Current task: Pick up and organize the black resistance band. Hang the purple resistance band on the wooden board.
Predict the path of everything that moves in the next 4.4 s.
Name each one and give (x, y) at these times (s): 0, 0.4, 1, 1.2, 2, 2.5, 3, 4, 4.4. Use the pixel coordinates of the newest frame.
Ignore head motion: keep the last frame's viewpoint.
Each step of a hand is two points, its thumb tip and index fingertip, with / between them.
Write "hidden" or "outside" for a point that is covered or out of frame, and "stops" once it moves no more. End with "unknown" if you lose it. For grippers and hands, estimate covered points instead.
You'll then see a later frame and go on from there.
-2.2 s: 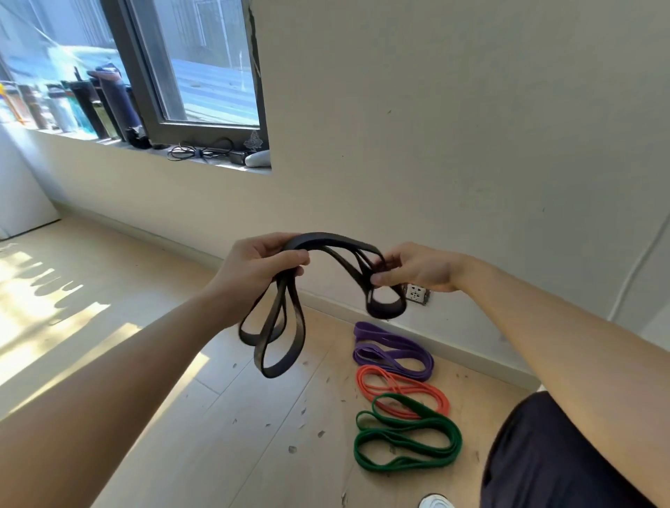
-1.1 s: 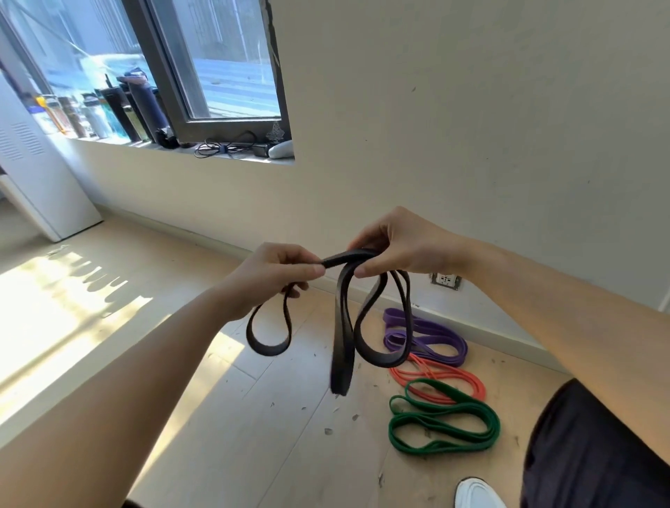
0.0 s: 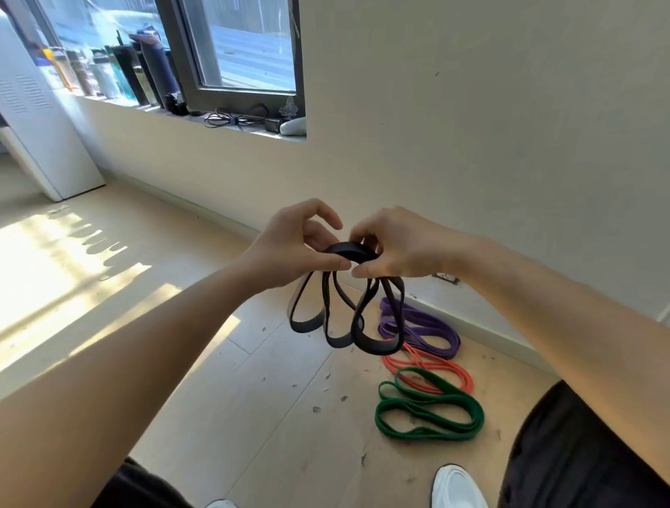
black resistance band: (351, 283) (344, 288) (346, 256) (330, 261) (340, 363) (368, 452) (373, 460) (376, 454) (373, 442)
left hand: (346, 266)/(337, 231) (356, 271)/(348, 236) (362, 277)/(353, 253) (345, 277)/(345, 259) (340, 379)/(344, 354) (368, 461)/(372, 442) (376, 456)/(371, 446) (355, 433)/(354, 415) (348, 377)/(348, 371)
right hand: (347, 269)/(352, 257) (364, 238)/(349, 213) (402, 206)/(385, 183) (405, 251)/(396, 232) (371, 376)/(368, 358) (391, 462)/(391, 447) (397, 472)/(403, 453) (400, 465)/(410, 444) (414, 396)/(420, 394)

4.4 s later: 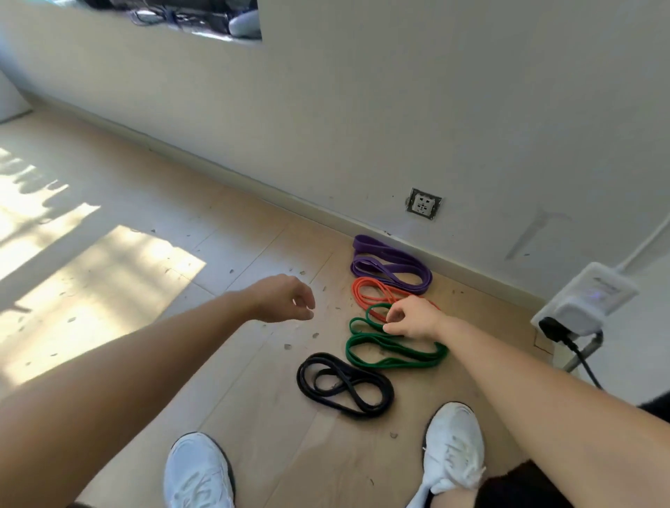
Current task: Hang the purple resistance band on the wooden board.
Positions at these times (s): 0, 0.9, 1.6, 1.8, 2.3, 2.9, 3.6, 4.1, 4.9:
purple resistance band: (389, 264) (389, 264) (389, 264) (389, 264) (389, 264) (391, 260) (394, 179) outside hidden
left hand: (313, 314)/(313, 308) (337, 176)/(343, 181) (334, 168)/(342, 170) (336, 175)/(342, 176) (357, 226)/(359, 229) (380, 269)/(382, 262) (404, 167)/(395, 140) outside unknown
right hand: (382, 330)/(388, 327) (384, 180)/(386, 182) (395, 178)/(395, 177) (392, 187)/(393, 186) (413, 227)/(417, 229) (417, 279)/(423, 283) (413, 155)/(415, 143) outside unknown

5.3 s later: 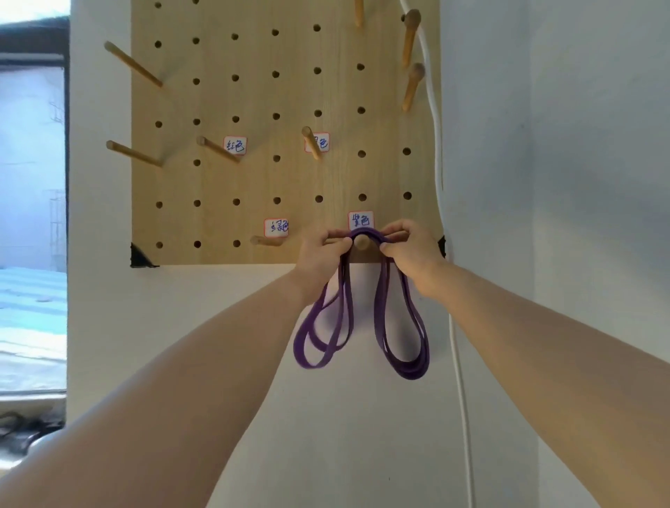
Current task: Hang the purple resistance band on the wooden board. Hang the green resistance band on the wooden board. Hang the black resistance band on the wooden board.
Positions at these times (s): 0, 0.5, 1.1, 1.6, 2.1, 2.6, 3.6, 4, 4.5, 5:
purple resistance band: (362, 239) (363, 304) stops
green resistance band: outside outside outside outside outside outside (250, 314) (267, 298) (267, 312) (267, 312)
left hand: (347, 243)/(347, 238) (303, 443)/(309, 433) outside outside outside outside (225, 245)/(241, 259) (249, 235)/(253, 251) (213, 388)/(219, 386) outside
right hand: (379, 250)/(380, 235) (332, 435)/(331, 428) outside outside outside outside (275, 257)/(276, 242) (285, 243)/(286, 234) (261, 382)/(266, 365) outside

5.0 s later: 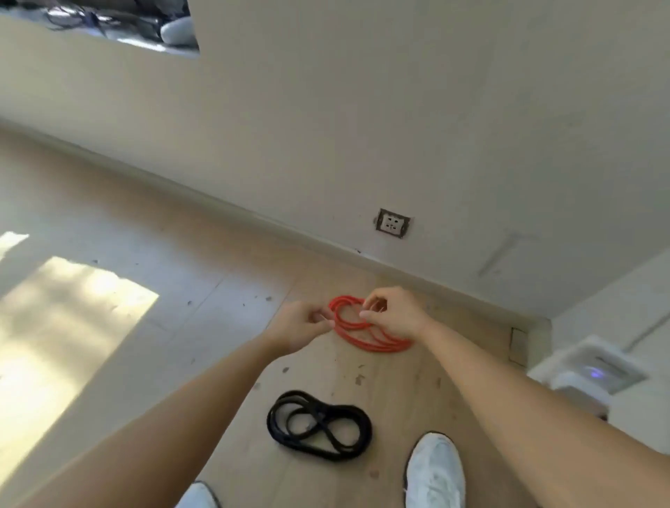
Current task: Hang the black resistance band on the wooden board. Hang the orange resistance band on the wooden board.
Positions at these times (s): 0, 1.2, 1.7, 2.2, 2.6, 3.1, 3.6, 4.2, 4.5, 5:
black resistance band: (319, 424) (309, 410) (345, 308) (414, 92) outside hidden outside outside stops
left hand: (332, 327)/(333, 325) (325, 390)/(325, 372) (357, 322)/(336, 318) outside/(425, 10) unknown
right hand: (361, 318)/(366, 315) (342, 393)/(343, 376) (361, 321)/(355, 297) (453, 138)/(443, 88) unknown

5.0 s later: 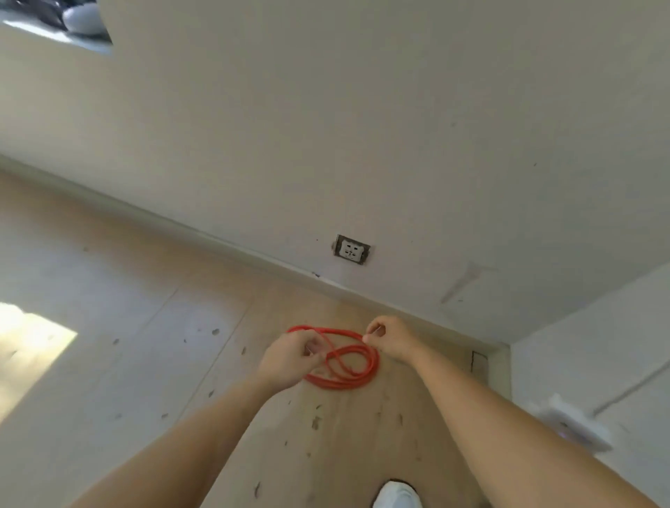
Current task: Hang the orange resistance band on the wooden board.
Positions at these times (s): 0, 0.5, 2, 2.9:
orange resistance band: (338, 358) (329, 354) (277, 236) hidden
left hand: (325, 356)/(326, 352) (346, 391)/(352, 369) (286, 198)/(288, 189) unknown
right hand: (365, 343)/(368, 339) (378, 395)/(365, 365) (321, 217)/(305, 182) unknown

